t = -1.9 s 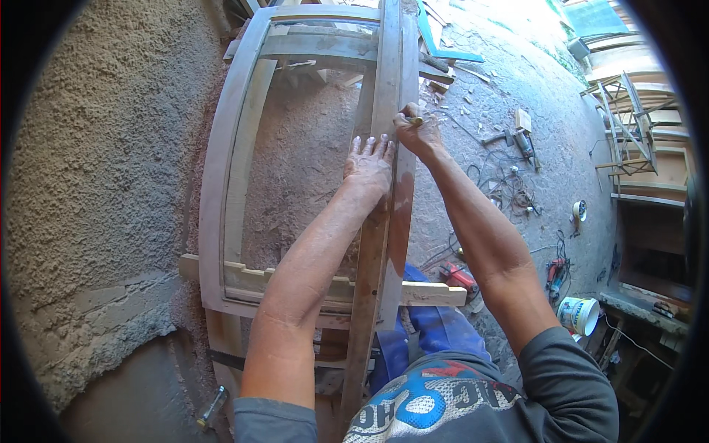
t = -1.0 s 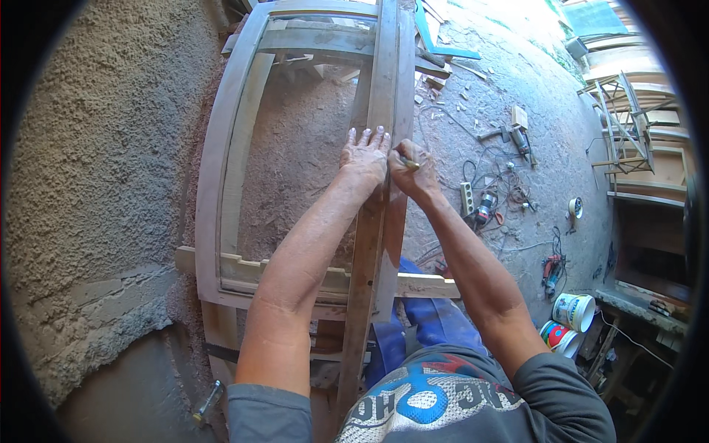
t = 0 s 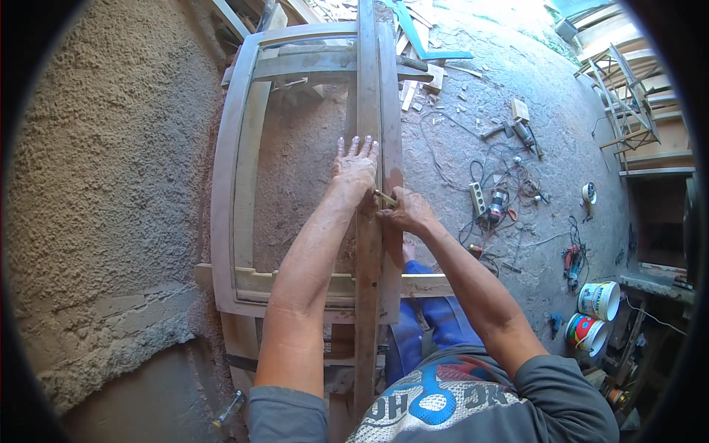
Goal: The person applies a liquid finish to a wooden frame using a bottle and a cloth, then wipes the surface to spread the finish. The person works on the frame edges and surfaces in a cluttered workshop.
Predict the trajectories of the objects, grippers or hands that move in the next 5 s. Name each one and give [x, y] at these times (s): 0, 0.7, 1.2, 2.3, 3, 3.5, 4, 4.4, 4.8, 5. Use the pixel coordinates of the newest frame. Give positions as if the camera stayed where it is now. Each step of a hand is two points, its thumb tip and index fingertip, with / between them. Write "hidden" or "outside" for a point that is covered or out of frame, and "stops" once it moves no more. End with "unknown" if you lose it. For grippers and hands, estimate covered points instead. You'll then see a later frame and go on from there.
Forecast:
brass-tipped glass cutter: [385, 198] [379, 186] [378, 184] [420, 193] [416, 170] [417, 179] [409, 145] [407, 152] [400, 153] [392, 158]
long wooden straightedge: [369, 197] [369, 213] stops
left hand: [368, 193]/[374, 144] [365, 269]/[364, 223] [361, 262]/[365, 218] [366, 250]/[370, 215] [375, 241]/[378, 213] unknown
right hand: [378, 214]/[394, 204] [376, 209]/[385, 198] [375, 207]/[385, 198] [395, 182]/[392, 185] [394, 161]/[395, 163] [394, 167]/[394, 165] [388, 138]/[392, 138] [389, 144]/[391, 147] [390, 144]/[392, 147] [389, 153]/[387, 157]

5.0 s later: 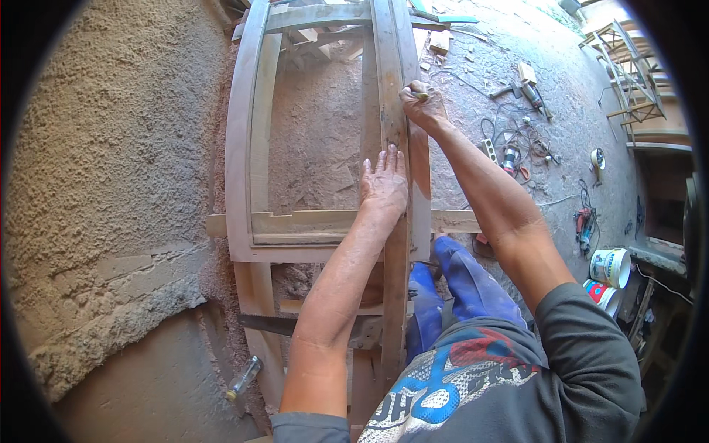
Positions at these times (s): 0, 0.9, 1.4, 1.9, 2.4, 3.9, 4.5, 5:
brass-tipped glass cutter: [418, 95] [421, 109] [426, 147] [428, 151] [429, 195] [428, 255] [427, 250] [429, 166]
right hand: [415, 91]/[412, 94] [416, 106]/[418, 108] [416, 137]/[416, 141] [416, 141]/[416, 144] [418, 180]/[418, 184] [416, 240]/[416, 236] [414, 244]/[419, 245] [423, 166]/[421, 158]

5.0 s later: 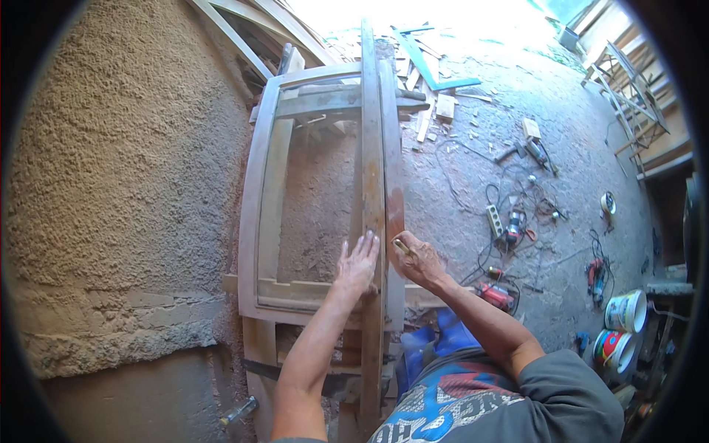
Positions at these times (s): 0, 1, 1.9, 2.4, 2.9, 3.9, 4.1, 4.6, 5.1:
brass-tipped glass cutter: [404, 248] [383, 196] [421, 136] [414, 112] [414, 111] [403, 109] [407, 115] [407, 121] [407, 126]
long wooden straightedge: [373, 216] [378, 205] stops
left hand: [368, 273]/[375, 235] [379, 282]/[377, 241] [374, 203]/[380, 163] [380, 193]/[385, 159] [385, 176]/[389, 158] [385, 209]/[388, 157] stops
right hand: [398, 248]/[398, 241] [395, 199]/[381, 177] [404, 127]/[406, 130] [393, 109]/[398, 117] [394, 106]/[400, 112] [393, 113]/[396, 117] [394, 118]/[399, 123] [394, 127]/[399, 134] [394, 131]/[397, 137]

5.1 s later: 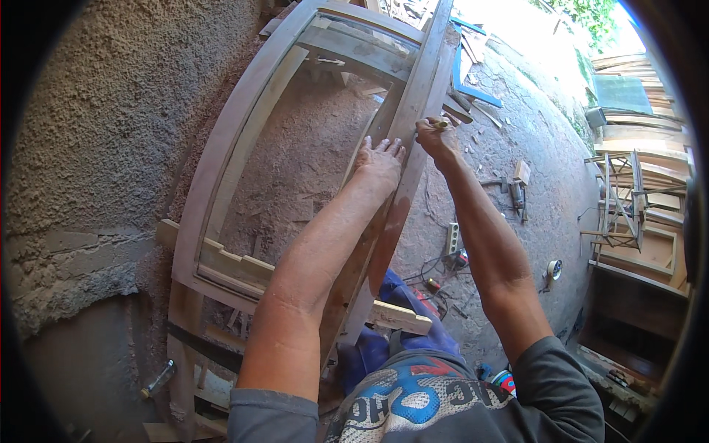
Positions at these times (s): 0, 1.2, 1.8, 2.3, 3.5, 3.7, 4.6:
brass-tipped glass cutter: [438, 125] [436, 135] [436, 148] [431, 171] [396, 286] [399, 293] [591, 437]
long wooden straightedge: [380, 205] [380, 205] [380, 205] [380, 205] [380, 205] [384, 192] [352, 215]
left hand: [378, 201]/[403, 146] [390, 189]/[407, 146] [387, 195]/[408, 145] [394, 181]/[408, 146] [381, 201]/[387, 151] [382, 219]/[367, 174] [346, 246]/[332, 220]
right hand: [421, 123]/[419, 130] [423, 129]/[420, 136] [419, 142]/[416, 148] [412, 164]/[408, 168] [385, 282]/[380, 293] [393, 290]/[389, 295] unknown

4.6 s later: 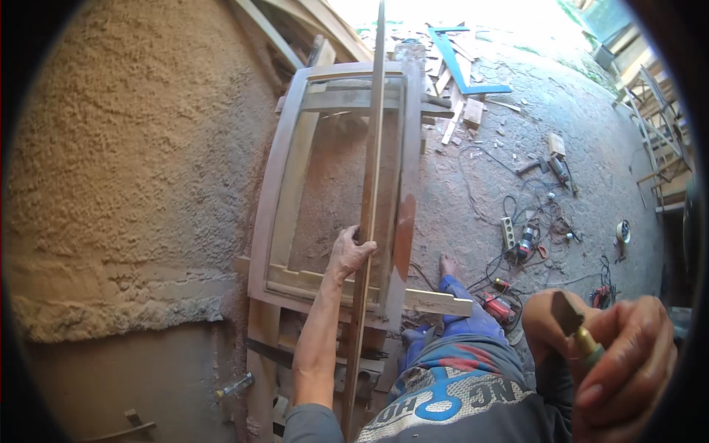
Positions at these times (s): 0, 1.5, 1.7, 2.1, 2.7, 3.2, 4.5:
brass-tipped glass cutter: [584, 346] [475, 270] [471, 271] [474, 274] [498, 288] [528, 294] [513, 167]
long wooden straightedge: [368, 216] [286, 225] [273, 230] [262, 239] [260, 226] [257, 212] [257, 236]
left hand: [375, 244]/[364, 229] [297, 255]/[276, 237] [288, 258]/[267, 241] [272, 262]/[253, 246] [265, 264]/[249, 246] [261, 259]/[243, 244] [414, 276]/[386, 268]

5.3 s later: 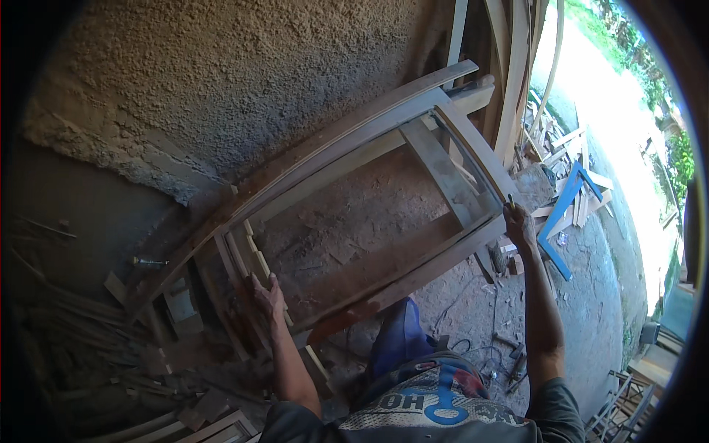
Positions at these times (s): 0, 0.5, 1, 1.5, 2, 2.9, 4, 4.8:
brass-tipped glass cutter: [512, 207] [489, 169] [478, 172] [474, 172] [479, 171] [517, 176] [469, 261] [492, 256]
clear glass pane: [371, 219] [371, 219] [362, 219] [365, 215] [367, 214] [411, 239] [450, 227] [450, 227]
left hand: [272, 276]/[250, 274] [264, 289]/[247, 292] [251, 290]/[236, 294] [243, 284]/[232, 294] [235, 292]/[224, 297] [266, 303]/[261, 301] [472, 275]/[468, 266] [490, 272]/[491, 266]
right hand: [503, 206]/[506, 210] [485, 173]/[487, 171] [478, 176]/[478, 177] [471, 178]/[472, 177] [477, 173]/[482, 178] [513, 177]/[515, 184] [511, 330]/[497, 318] [576, 329]/[586, 317]

